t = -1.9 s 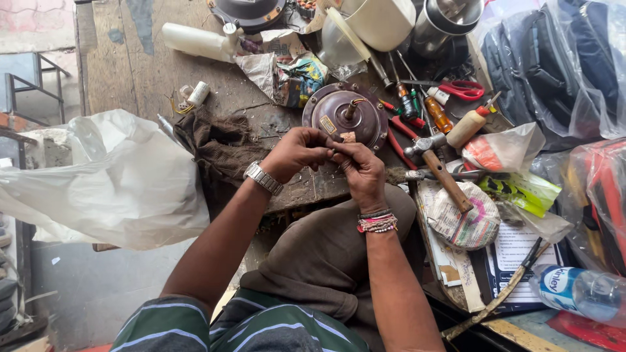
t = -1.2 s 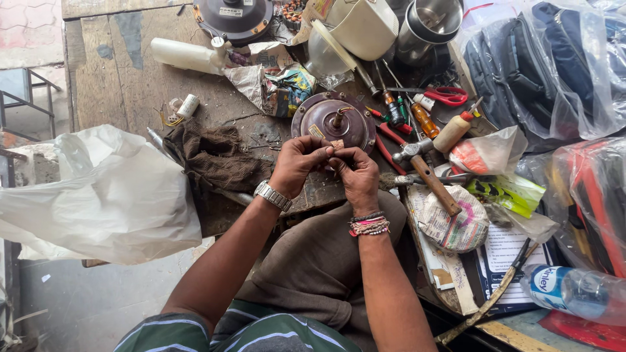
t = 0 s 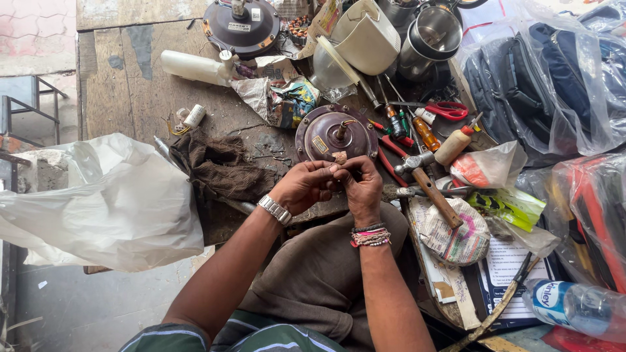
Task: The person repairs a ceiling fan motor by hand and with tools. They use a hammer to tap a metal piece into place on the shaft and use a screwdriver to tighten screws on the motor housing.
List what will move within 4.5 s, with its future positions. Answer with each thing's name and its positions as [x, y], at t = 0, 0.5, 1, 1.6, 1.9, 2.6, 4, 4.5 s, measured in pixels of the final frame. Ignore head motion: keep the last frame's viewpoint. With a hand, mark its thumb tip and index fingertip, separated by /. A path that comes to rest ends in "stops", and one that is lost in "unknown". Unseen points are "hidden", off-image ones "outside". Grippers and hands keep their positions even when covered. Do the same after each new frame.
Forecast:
small metal screw: [335, 168] [336, 163] [350, 172] hidden hidden hidden hidden hidden
left hand: [331, 167]/[336, 169] [327, 164]/[330, 167] [327, 169]/[335, 181] stops
right hand: [338, 173]/[343, 167] [339, 167]/[342, 160] [352, 172]/[356, 165] [335, 175]/[338, 172] stops

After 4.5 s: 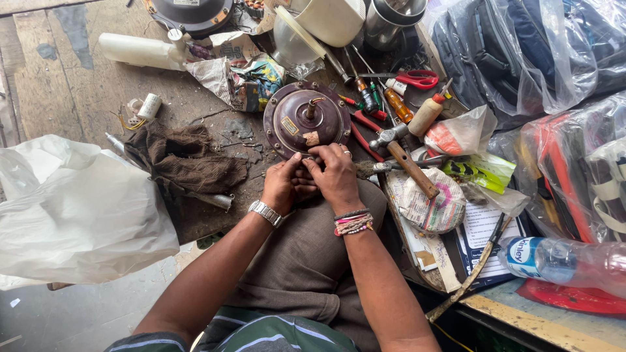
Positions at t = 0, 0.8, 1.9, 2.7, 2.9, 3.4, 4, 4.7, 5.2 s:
maroon ceiling fan motor: [306, 120] [304, 123] [300, 128] [304, 134] [309, 134] [311, 135] [283, 148] [292, 154] [292, 154]
short metal pipe: [213, 199] [213, 199] [213, 199] [213, 199] [213, 199] [213, 199] [213, 199] [213, 199] [226, 195]
left hand: [297, 154]/[309, 165] [295, 154]/[306, 166] [291, 154]/[302, 165] [287, 135]/[266, 114] [306, 122]/[298, 102] [312, 119]/[300, 114] [297, 135]/[284, 111] [221, 142]/[213, 142] [215, 212]/[220, 197]
right hand: [306, 162]/[312, 154] [306, 162]/[316, 164] [308, 153]/[316, 157] [331, 141]/[335, 140] [330, 142]/[334, 140] [327, 145]/[331, 143] [331, 142]/[335, 141] [337, 142]/[340, 140] [332, 144]/[335, 143]

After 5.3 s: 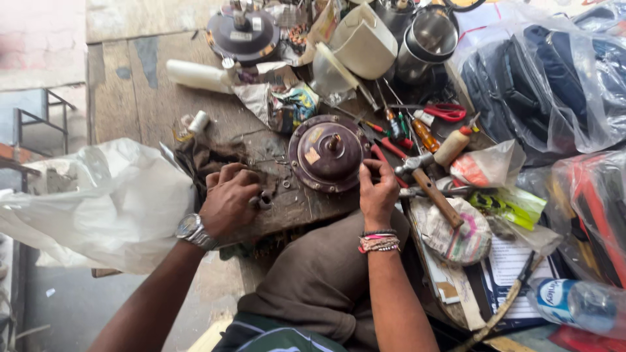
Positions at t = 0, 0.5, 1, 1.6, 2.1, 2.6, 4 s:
short metal pipe: [262, 198] [296, 130] [359, 141] [348, 125] [345, 124] [342, 126] [341, 132]
wooden-handled ball-peen hammer: [431, 191] [431, 191] [431, 191] [432, 189] [432, 169] [429, 86] [371, 135]
left hand: [260, 210]/[261, 193] [312, 142]/[305, 122] [352, 154]/[358, 129] [351, 142]/[342, 122] [349, 143]/[346, 126] [346, 144]/[345, 125] [345, 151]/[346, 124]
right hand: [363, 164]/[367, 162] [365, 161]/[369, 160] [367, 161]/[370, 160] [439, 215]/[452, 197] [435, 184]/[445, 168] [439, 143]/[457, 106] [382, 172]/[384, 129]

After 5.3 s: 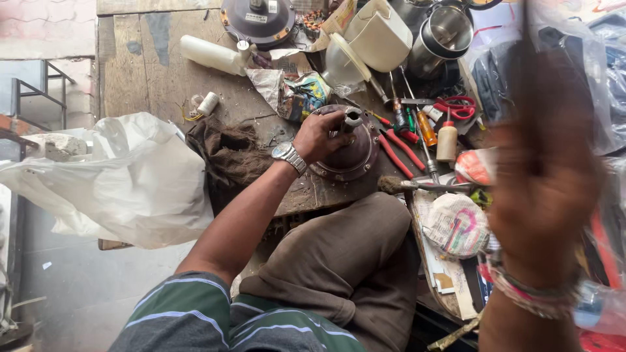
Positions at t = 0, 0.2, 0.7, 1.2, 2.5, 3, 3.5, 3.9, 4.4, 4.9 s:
maroon ceiling fan motor: [346, 150] [346, 150] [346, 150] [346, 150] [342, 139] [339, 142] [339, 142] [336, 142] [337, 137] [342, 136]
short metal pipe: [351, 119] [351, 123] [350, 119] [287, 102] [239, 153] stops
wooden-handled ball-peen hammer: [528, 59] [484, 107] [428, 166] [432, 176] [440, 182] stops
left hand: [353, 139]/[354, 118] [351, 142]/[351, 126] [353, 139]/[353, 120] [290, 117]/[275, 112] [306, 151]/[303, 140] [304, 150]/[303, 143] [302, 150]/[303, 141] [304, 153]/[297, 125] [307, 154]/[301, 130] [306, 152]/[302, 138]
right hand: [482, 160]/[504, 122] [413, 164]/[416, 159] [429, 185]/[436, 167] [453, 181]/[463, 175] [363, 166]/[369, 159] [362, 166]/[367, 163] [363, 164]/[368, 164] [350, 145]/[362, 121] [336, 130]/[350, 123] [363, 171]/[371, 163]

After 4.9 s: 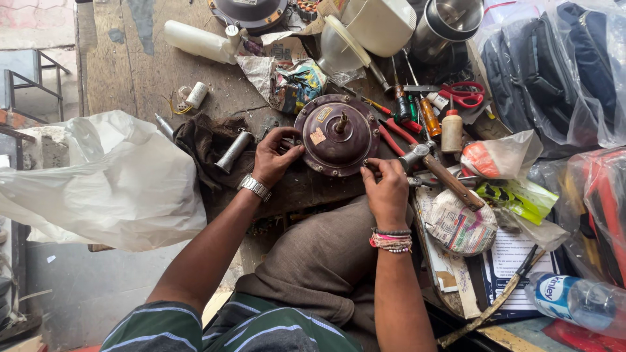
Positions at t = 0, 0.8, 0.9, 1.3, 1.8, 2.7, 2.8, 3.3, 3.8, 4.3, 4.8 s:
left hand: [303, 149]/[299, 134] [298, 146]/[300, 141] [298, 146]/[300, 138] [296, 145]/[300, 139] [298, 145]/[300, 137] [297, 142]/[293, 120] [300, 145]/[297, 124] [301, 148]/[300, 130] stops
right hand: [363, 169]/[370, 160] [362, 159]/[371, 162] [363, 159]/[372, 163] [364, 159]/[370, 161] [363, 162]/[368, 162] [343, 171]/[345, 171] [368, 156]/[371, 155] [358, 169]/[363, 163] [354, 172]/[363, 164] [357, 170]/[363, 169] [357, 167]/[365, 171]

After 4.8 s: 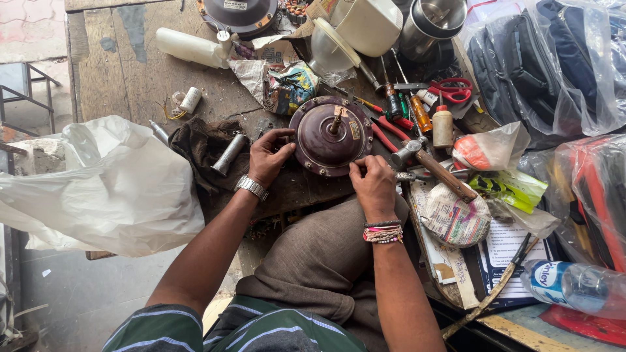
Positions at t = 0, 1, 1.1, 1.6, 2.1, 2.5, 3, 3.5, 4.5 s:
dark-handled screwdriver: [390, 92] [390, 92] [390, 92] [390, 92] [390, 92] [390, 92] [390, 92] [389, 94] [419, 134]
left hand: [294, 145]/[293, 132] [235, 183]/[235, 184] [238, 183]/[235, 183] [233, 183]/[228, 182] [233, 182]/[227, 183] [232, 179]/[224, 181] [234, 179]/[226, 181] [241, 186]/[235, 183] [340, 160]/[335, 94]
right hand: [351, 164]/[360, 167] [352, 161]/[356, 157] [327, 171]/[328, 167] [280, 190]/[278, 190] [270, 185]/[258, 167] [280, 197]/[274, 187] [355, 147]/[355, 142] [382, 117]/[389, 98] [400, 133]/[437, 104]

